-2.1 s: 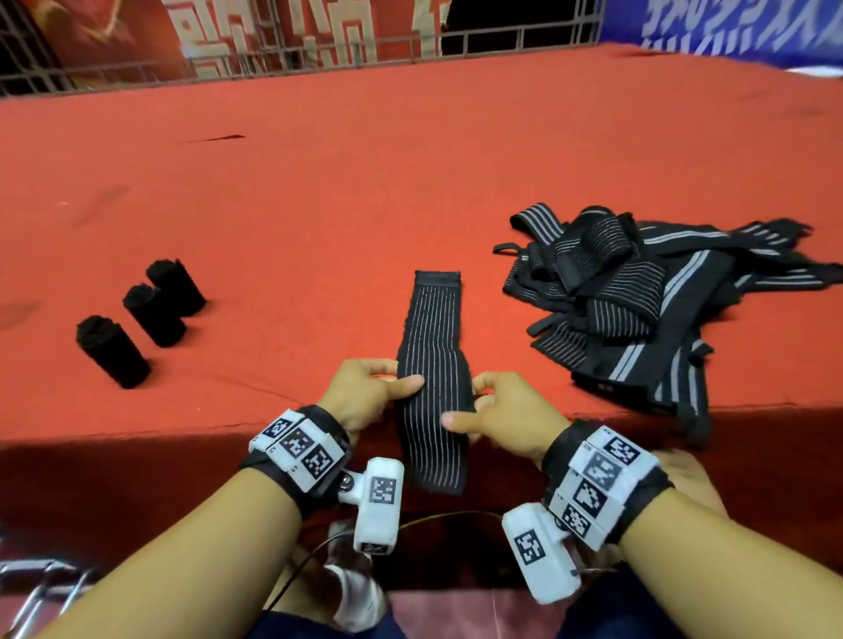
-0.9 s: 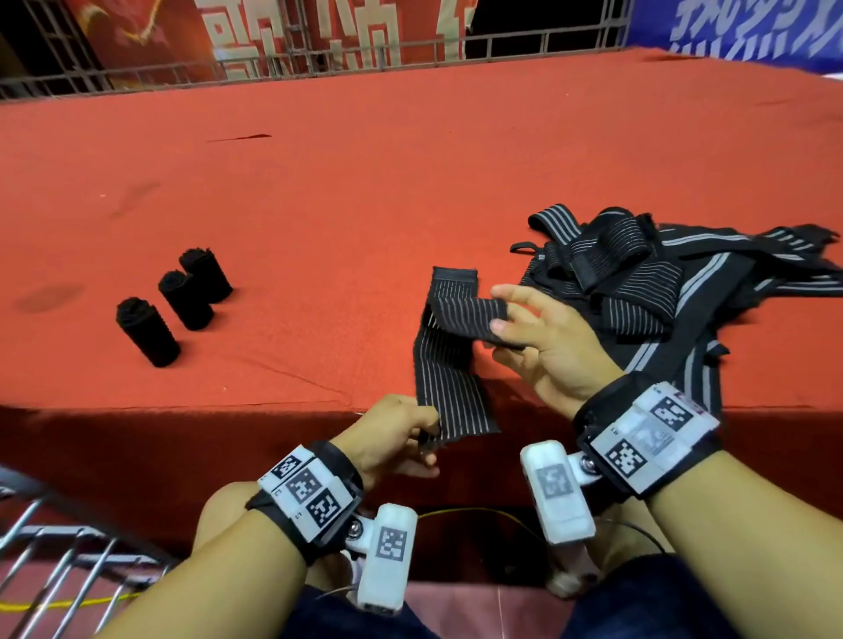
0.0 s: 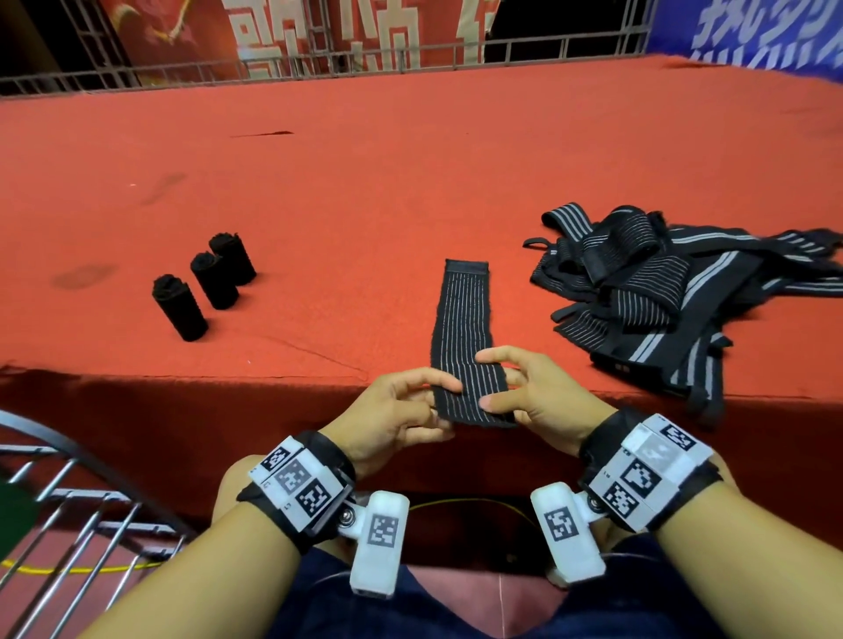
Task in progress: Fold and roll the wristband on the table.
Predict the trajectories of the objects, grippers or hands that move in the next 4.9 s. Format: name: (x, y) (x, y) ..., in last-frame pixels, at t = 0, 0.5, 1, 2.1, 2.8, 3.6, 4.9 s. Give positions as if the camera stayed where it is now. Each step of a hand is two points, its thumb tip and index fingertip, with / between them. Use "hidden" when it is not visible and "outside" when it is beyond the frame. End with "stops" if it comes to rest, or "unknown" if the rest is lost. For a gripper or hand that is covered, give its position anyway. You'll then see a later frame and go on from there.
black pinstriped wristband: (465, 345) (466, 329) (464, 317) (455, 317) (457, 312) stops
left hand: (445, 430)/(463, 390) (447, 363)/(448, 364) (449, 325)/(450, 286) (443, 327)/(444, 329) (454, 327)/(449, 332) (455, 333)/(450, 321) (465, 342)/(458, 323)
right hand: (478, 407)/(472, 363) (470, 384)/(473, 364) (477, 315)/(485, 305) (462, 339)/(463, 306) (463, 332)/(459, 331) (461, 337)/(460, 336) (470, 334)/(464, 325)

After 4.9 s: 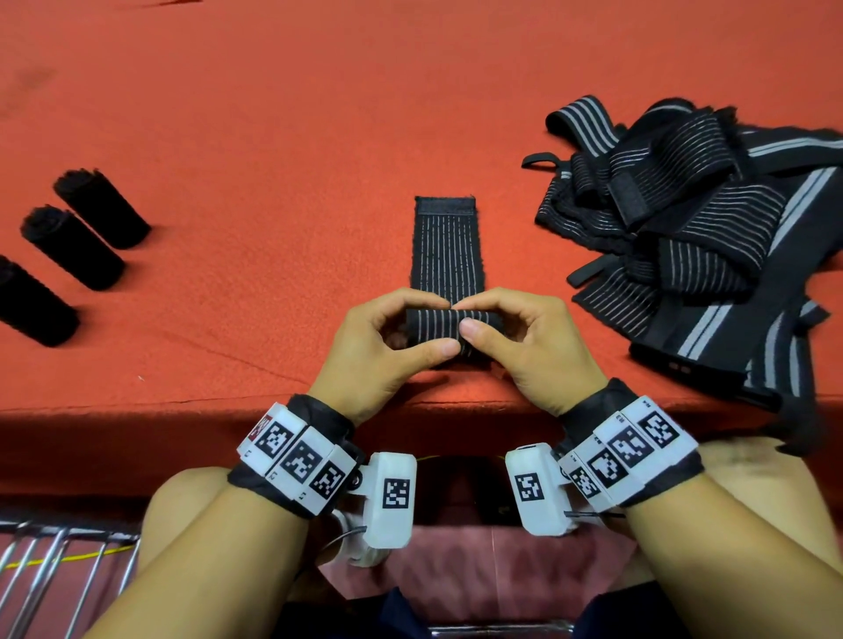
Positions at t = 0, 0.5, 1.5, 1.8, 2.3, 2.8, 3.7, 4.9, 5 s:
black pinstriped wristband: (448, 290) (447, 288) (450, 292) (449, 295) (448, 303) (451, 310) (451, 309) (451, 316) (451, 316)
left hand: (457, 343)/(445, 312) (453, 317)/(445, 318) (453, 335)/(442, 314) (449, 319)/(441, 316) (453, 346)/(449, 310) (461, 344)/(447, 299) (451, 333)/(448, 303) (450, 346)/(447, 291) (447, 339)/(448, 296)
right hand: (462, 326)/(453, 314) (457, 336)/(453, 311) (468, 299)/(462, 300) (462, 324)/(461, 292) (464, 300)/(456, 305) (462, 310)/(460, 302) (456, 311)/(453, 292) (466, 308)/(454, 287) (463, 309)/(456, 286)

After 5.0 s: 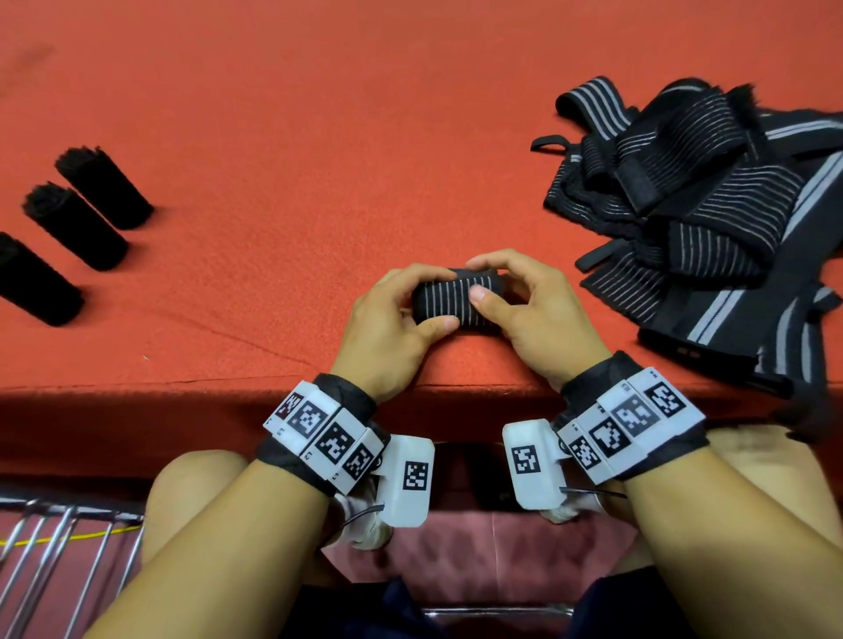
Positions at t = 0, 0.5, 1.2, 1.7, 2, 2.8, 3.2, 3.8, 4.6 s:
black pinstriped wristband: (457, 299) (457, 300) (460, 303) (467, 296) (461, 280) (268, 297) (35, 328) (27, 313) (33, 335)
left hand: (453, 322)/(455, 278) (459, 327)/(452, 270) (471, 331)/(453, 278) (470, 304)/(451, 326) (465, 304)/(453, 285) (242, 322)/(210, 291) outside (4, 377)/outside (158, 334)/(149, 323)
right hand: (469, 292)/(463, 268) (468, 278)/(457, 275) (476, 263)/(464, 284) (470, 283)/(476, 302) (466, 282)/(481, 271) (268, 342)/(239, 284) (26, 397)/outside (26, 401)/(4, 328) (178, 351)/(171, 312)

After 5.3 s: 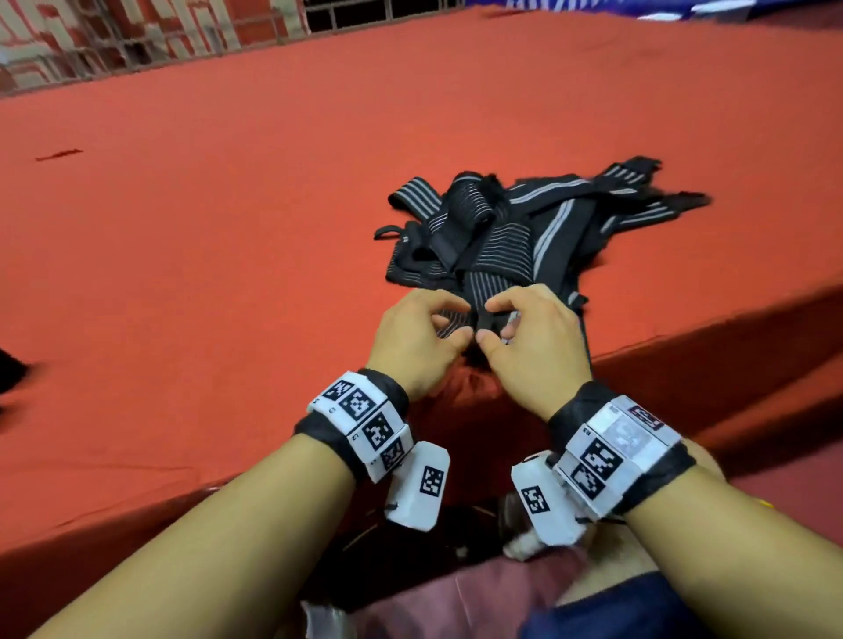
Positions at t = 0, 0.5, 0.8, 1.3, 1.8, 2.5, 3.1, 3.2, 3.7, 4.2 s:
black pinstriped wristband: (501, 264) (501, 264) (513, 274) (477, 329) (444, 315) (302, 284) (303, 279) (305, 283) (343, 321) (366, 258)
black pinstriped wristband: hidden hidden hidden (502, 254) (514, 264) (491, 250) (496, 209) (483, 209) stops
left hand: (467, 332)/(471, 311) (506, 283)/(488, 254) (506, 283)/(501, 282) (463, 321)/(452, 313) (405, 321)/(386, 304) (229, 263)/(254, 250) (248, 274)/(252, 216) (265, 287)/(258, 229) (301, 253)/(297, 252) (243, 298)/(237, 309)
right hand: (480, 334)/(484, 312) (476, 340)/(496, 298) (485, 315)/(518, 301) (506, 271)/(509, 307) (531, 288)/(542, 303) (567, 297)/(553, 283) (474, 228)/(511, 215) (460, 247)/(483, 232) (358, 308)/(353, 273) (439, 178)/(439, 216)

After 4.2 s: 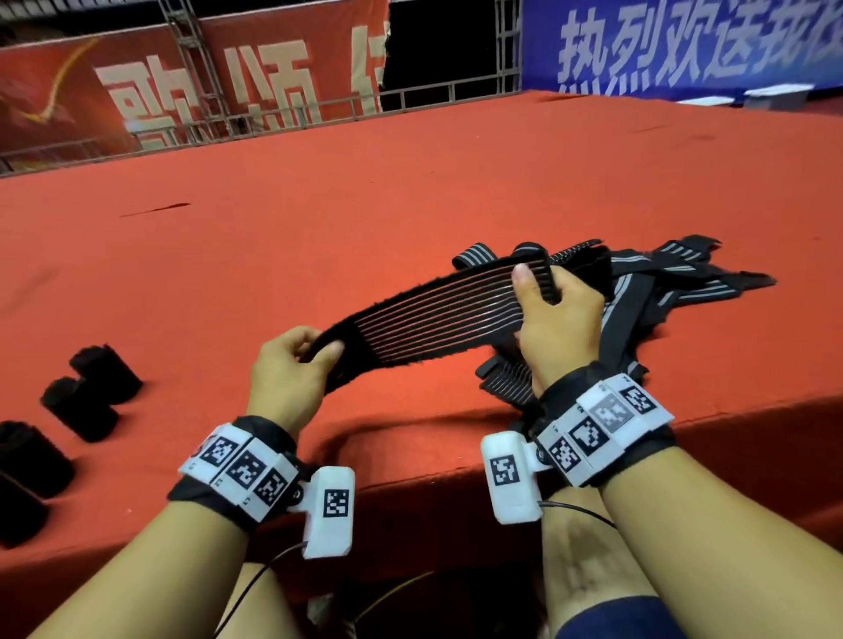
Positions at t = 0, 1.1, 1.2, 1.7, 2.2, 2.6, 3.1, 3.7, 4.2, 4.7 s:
black pinstriped wristband: (441, 316) (378, 350) (375, 348) (334, 373) (349, 459) (354, 473) (370, 413) (393, 421) (399, 437) (399, 437)
black pinstriped wristband: (565, 292) (565, 292) (565, 292) (565, 292) (565, 292) (565, 292) (565, 292) (565, 292) (565, 292) (513, 287)
left hand: (340, 343)/(336, 351) (342, 301)/(357, 314) (314, 265)/(338, 283) (325, 291)/(285, 248) (305, 239)/(296, 201) (343, 339)/(333, 339) (336, 310)/(337, 312) (389, 335)/(388, 321) (519, 332)/(499, 310) (445, 293)/(457, 296)
right hand: (521, 259)/(515, 287) (388, 314)/(389, 310) (397, 287)/(410, 286) (344, 255)/(383, 266) (372, 213)/(372, 220) (383, 335)/(397, 347) (377, 308)/(377, 309) (392, 339)/(401, 326) (518, 339)/(522, 320) (525, 337)/(565, 298)

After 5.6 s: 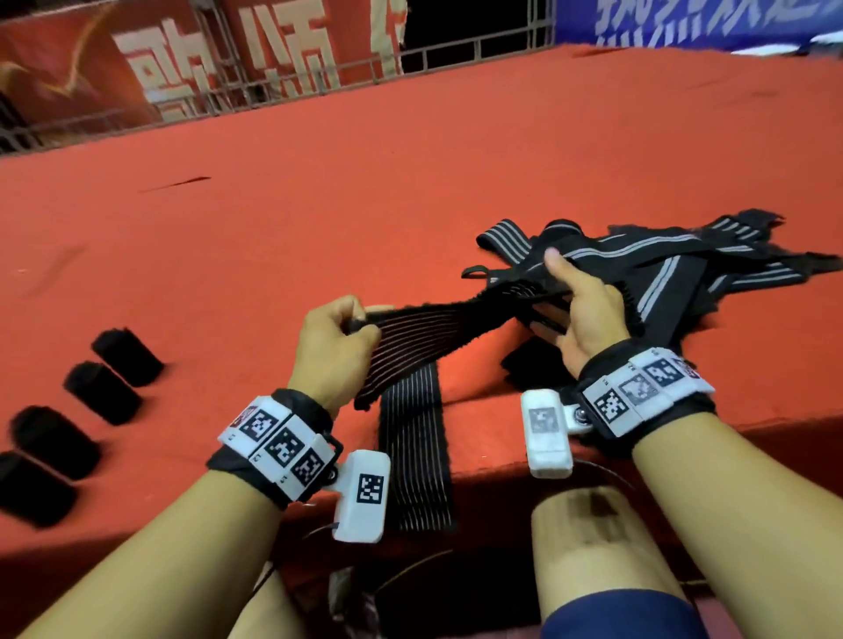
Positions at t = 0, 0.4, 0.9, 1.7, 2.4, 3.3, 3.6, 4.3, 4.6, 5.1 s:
black pinstriped wristband: (441, 329) (484, 363) (480, 332) (571, 448) (563, 450) (591, 426) (565, 390) (483, 417) (411, 428) (412, 423)
black pinstriped wristband: (553, 310) (538, 270) (579, 283) (581, 301) (567, 328) (687, 369) stops
left hand: (370, 338)/(359, 335) (505, 331)/(480, 314) (436, 311)/(444, 297) (637, 274)/(653, 253) (605, 348)/(616, 315) (637, 262)/(630, 268) (584, 314)/(583, 297) (444, 318)/(448, 313) (412, 326)/(425, 320) (408, 326)/(429, 319)
right hand: (536, 257)/(548, 266) (490, 301)/(523, 278) (545, 330)/(572, 293) (550, 402)/(558, 407) (576, 397)/(573, 392) (623, 304)/(606, 330) (571, 318)/(559, 309) (473, 328)/(471, 322) (447, 317)/(426, 321) (431, 329)/(461, 342)

